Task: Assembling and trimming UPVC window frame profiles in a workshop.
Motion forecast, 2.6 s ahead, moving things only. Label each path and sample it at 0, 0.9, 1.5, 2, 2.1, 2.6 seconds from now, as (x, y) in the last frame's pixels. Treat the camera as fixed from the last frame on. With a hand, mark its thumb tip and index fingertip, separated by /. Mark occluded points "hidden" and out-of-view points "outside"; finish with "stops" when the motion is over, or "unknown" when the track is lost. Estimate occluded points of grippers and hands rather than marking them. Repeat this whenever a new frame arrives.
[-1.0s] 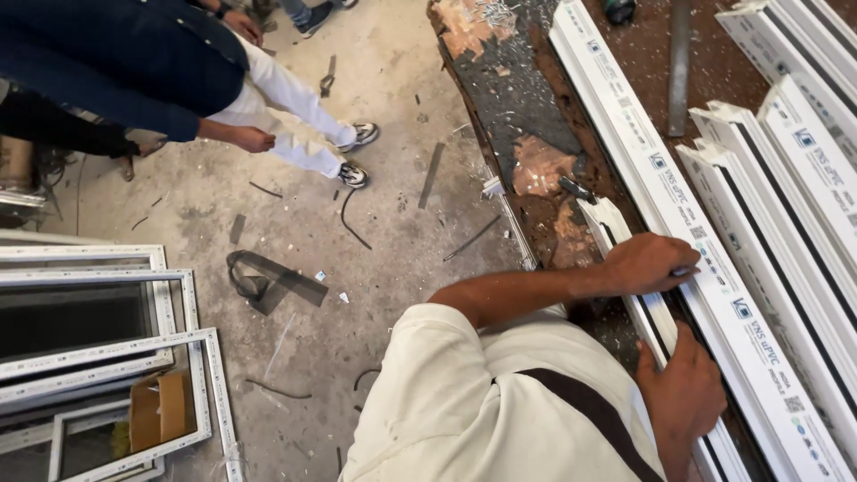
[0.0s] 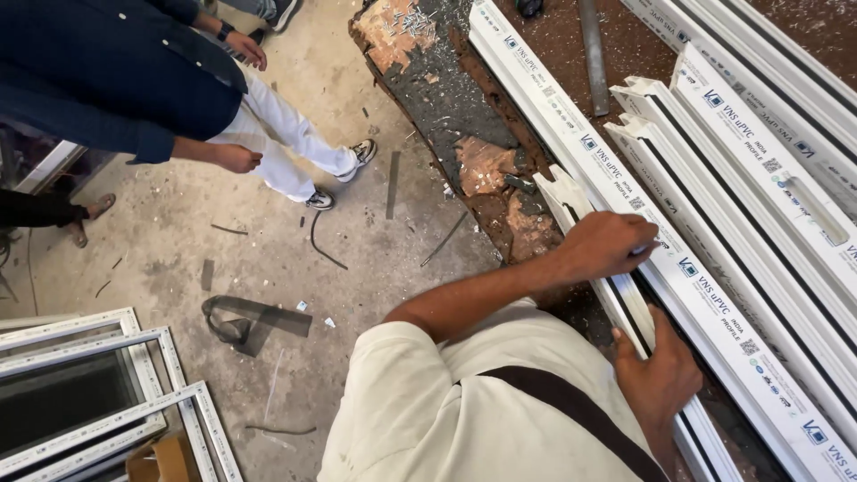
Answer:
small grey metal tool: (643, 249) (610, 220) hidden hidden hidden hidden
left hand: (653, 255)/(645, 245) (622, 221)/(604, 220) (784, 223)/(751, 223) outside/(812, 236) outside/(819, 248) (854, 264)/(853, 258)
right hand: (615, 331)/(651, 309) (642, 274)/(653, 241) (790, 215)/(789, 205) (840, 230)/(843, 218) (844, 235)/(836, 224) outside/(842, 236)

